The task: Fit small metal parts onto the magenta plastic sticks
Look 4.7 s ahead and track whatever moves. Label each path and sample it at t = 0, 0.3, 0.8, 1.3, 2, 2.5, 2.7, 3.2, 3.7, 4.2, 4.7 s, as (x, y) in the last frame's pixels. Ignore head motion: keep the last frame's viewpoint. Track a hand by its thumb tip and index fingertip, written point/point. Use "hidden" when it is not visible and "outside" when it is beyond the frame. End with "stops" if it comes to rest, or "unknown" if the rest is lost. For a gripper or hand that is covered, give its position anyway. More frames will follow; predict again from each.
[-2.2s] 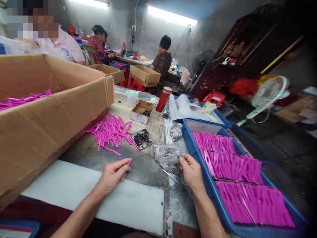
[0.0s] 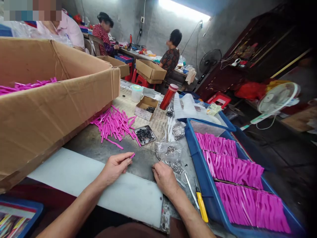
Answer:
magenta plastic stick: (132, 156) (132, 156) (132, 156) (132, 156) (132, 157) (132, 156) (132, 157) (132, 157) (132, 156) (133, 156) (138, 160)
left hand: (131, 160)/(135, 155) (131, 160)/(135, 155) (131, 161)/(134, 155) (131, 160)/(134, 155) (131, 161)/(134, 155) (131, 160)/(134, 155) (131, 160)/(135, 155) (131, 160)/(134, 155) (131, 161)/(134, 154) (133, 161)/(136, 155) (137, 165)/(141, 158)

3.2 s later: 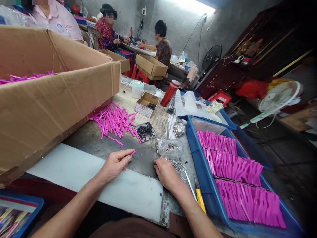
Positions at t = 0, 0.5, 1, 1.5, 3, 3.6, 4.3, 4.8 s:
magenta plastic stick: (133, 153) (133, 153) (134, 153) (138, 157) (152, 166) stops
left hand: (132, 157)/(135, 152) (132, 157)/(135, 151) (134, 158)/(137, 151) (138, 162)/(142, 155) (149, 173)/(157, 166) stops

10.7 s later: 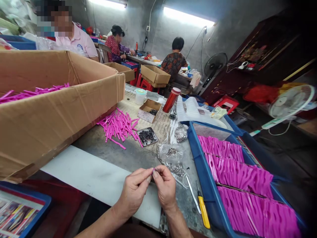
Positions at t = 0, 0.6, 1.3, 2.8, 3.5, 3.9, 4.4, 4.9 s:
metal tweezers: (180, 183) (180, 183) (180, 183) (169, 172) (171, 173) (158, 176) stops
left hand: (150, 177)/(157, 170) (151, 177)/(156, 170) (153, 178)/(156, 170) (151, 172)/(155, 165) (150, 170)/(154, 166) (151, 171)/(154, 173) stops
right hand: (154, 171)/(154, 174) (155, 170)/(153, 174) (156, 170)/(154, 174) (175, 176)/(173, 177) (173, 178)/(171, 181) (165, 183)/(158, 177) (164, 183)/(157, 176) (165, 185)/(158, 179)

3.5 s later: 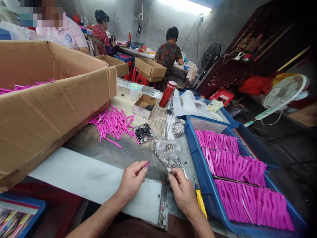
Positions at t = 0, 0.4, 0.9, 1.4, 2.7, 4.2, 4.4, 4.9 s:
metal tweezers: (168, 170) (155, 174) stops
left hand: (146, 169)/(150, 164) (148, 169)/(151, 171) (148, 170)/(151, 171) (149, 171)/(152, 173) stops
right hand: (170, 175)/(169, 177) (162, 181)/(155, 175) (162, 181)/(154, 174) (162, 182)/(155, 177) (162, 182)/(156, 180) (162, 183)/(156, 180) (162, 183)/(156, 181) (162, 182)/(155, 178)

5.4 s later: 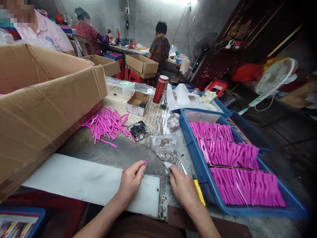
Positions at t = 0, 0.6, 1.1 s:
magenta plastic stick: (146, 163) (146, 163) (152, 167)
metal tweezers: (167, 169) (168, 167) (177, 176)
left hand: (144, 167)/(147, 166) (144, 167)/(147, 163) (150, 173)/(155, 168)
right hand: (174, 174)/(168, 170) (170, 170)/(167, 167) (155, 169)/(152, 171)

